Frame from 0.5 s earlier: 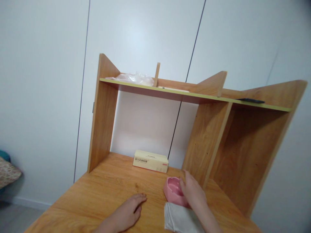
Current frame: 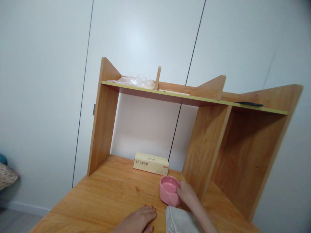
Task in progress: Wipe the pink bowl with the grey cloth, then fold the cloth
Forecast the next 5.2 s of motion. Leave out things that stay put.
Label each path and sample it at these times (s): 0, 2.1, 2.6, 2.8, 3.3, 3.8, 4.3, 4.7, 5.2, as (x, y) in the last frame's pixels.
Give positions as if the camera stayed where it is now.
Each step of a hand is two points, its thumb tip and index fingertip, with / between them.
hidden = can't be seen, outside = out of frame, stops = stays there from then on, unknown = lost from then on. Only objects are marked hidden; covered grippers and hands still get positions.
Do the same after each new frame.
pink bowl: (171, 190) (126, 184) stops
grey cloth: (182, 221) (114, 217) (119, 216) (113, 215) (115, 212) (117, 214) stops
right hand: (176, 187)/(172, 188) (109, 215)/(113, 206) (145, 200)/(143, 208) unknown

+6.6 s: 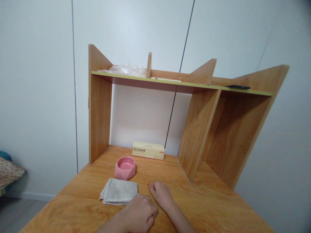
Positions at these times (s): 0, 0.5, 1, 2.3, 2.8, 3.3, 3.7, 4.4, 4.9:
pink bowl: (125, 168) (125, 168) (125, 168) (126, 168) (126, 168) (126, 168) (126, 169) (140, 172) (140, 179)
grey cloth: (119, 191) (119, 191) (119, 191) (118, 192) (122, 193) (152, 183) (155, 182) (161, 175) (150, 183)
left hand: (150, 218)/(150, 221) (150, 218)/(150, 221) (149, 219)/(150, 222) (117, 162)/(117, 160) (120, 163)/(120, 164) (120, 165)/(119, 161) (122, 167)/(120, 162) (134, 168)/(135, 171) (136, 172)/(136, 167)
right hand: (151, 185)/(152, 192) (151, 185)/(152, 193) (151, 185)/(152, 193) (125, 201)/(125, 190) (139, 193)/(132, 188) (160, 170)/(159, 170) (164, 168)/(164, 168) (164, 162)/(165, 159) (148, 173)/(148, 173)

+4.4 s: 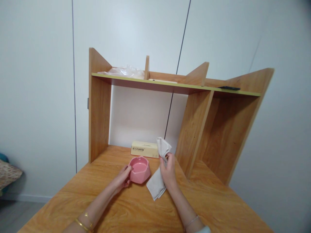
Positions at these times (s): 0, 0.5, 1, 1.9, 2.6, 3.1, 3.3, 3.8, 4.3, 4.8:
pink bowl: (139, 170) (139, 177) (141, 178) (143, 170) (141, 180) (142, 172) (142, 176) (142, 180) (142, 185) (143, 188)
grey cloth: (159, 172) (149, 180) (152, 184) (151, 186) (152, 185) (150, 184) (152, 186) (151, 184) (151, 182) (151, 181)
left hand: (133, 166)/(134, 169) (135, 170)/(135, 165) (138, 177)/(143, 165) (144, 182)/(136, 158) (138, 182)/(139, 161) (141, 178)/(137, 159) (138, 180)/(138, 160) (137, 181)/(140, 163) (138, 178)/(142, 165) (140, 180)/(143, 167)
right hand: (162, 159)/(163, 157) (147, 171)/(147, 170) (151, 177)/(151, 167) (154, 172)/(158, 160) (151, 175)/(155, 162) (152, 173)/(157, 161) (152, 172)/(159, 158) (151, 177)/(156, 162) (151, 177)/(154, 163) (151, 178)/(153, 160)

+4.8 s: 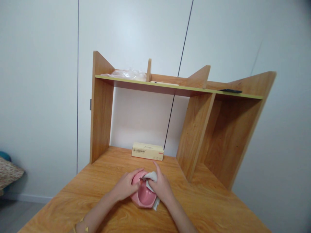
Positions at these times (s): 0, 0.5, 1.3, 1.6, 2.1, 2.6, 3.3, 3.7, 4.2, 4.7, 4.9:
pink bowl: (144, 190) (144, 176) (145, 176) (145, 182) (146, 176) (145, 183) (146, 182) (143, 177) (146, 179) (145, 182) (142, 179)
grey cloth: (152, 184) (152, 190) (152, 191) (153, 194) (153, 191) (153, 196) (153, 196) (151, 193) (153, 194) (152, 198) (152, 192)
left hand: (141, 182)/(144, 169) (142, 181)/(139, 162) (144, 183)/(138, 162) (138, 186)/(142, 164) (144, 180)/(139, 162) (140, 186)/(145, 167) (143, 181)/(143, 164) (140, 182)/(140, 162) (144, 180)/(140, 161) (139, 185)/(144, 165) (136, 177)/(139, 164)
right hand: (151, 180)/(153, 161) (155, 175)/(159, 163) (155, 175)/(159, 165) (154, 176)/(157, 160) (156, 175)/(160, 163) (154, 176)/(159, 161) (156, 176)/(160, 161) (154, 174)/(159, 160) (156, 176)/(160, 162) (153, 175)/(156, 159) (155, 172)/(159, 160)

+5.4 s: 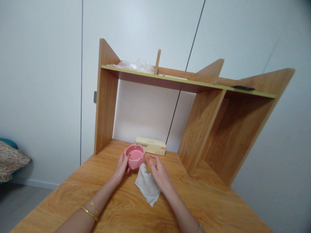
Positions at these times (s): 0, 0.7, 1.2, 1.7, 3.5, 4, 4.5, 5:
pink bowl: (135, 156) (160, 167) (174, 174) hidden (176, 174) stops
grey cloth: (148, 185) (148, 185) (148, 187) (148, 187) (195, 206) (187, 204) (179, 195) (160, 167)
left hand: (130, 154)/(131, 154) (148, 174)/(145, 156) (145, 170)/(143, 175) (142, 181)/(141, 177) (160, 206)/(165, 200) (154, 199)/(160, 200) (163, 212)/(176, 208) (148, 171)/(152, 167)

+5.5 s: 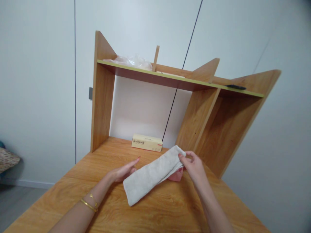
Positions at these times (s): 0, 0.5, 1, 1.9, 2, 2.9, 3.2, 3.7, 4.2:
grey cloth: (154, 175) (158, 190) (144, 188) (148, 195) (160, 194) (179, 189) stops
left hand: (139, 159)/(143, 184) (140, 177)/(149, 175) (134, 160)/(137, 162) (135, 162)/(138, 164) (135, 162)/(138, 164) (137, 164)/(140, 165) (138, 166)/(142, 165) (142, 173)/(145, 169) (142, 173)/(146, 170)
right hand: (178, 154)/(181, 155) (184, 176)/(185, 179) (129, 199)/(134, 189) (161, 189)/(162, 180) (170, 190)/(172, 182) (139, 182)/(138, 173) (134, 185)/(136, 171) stops

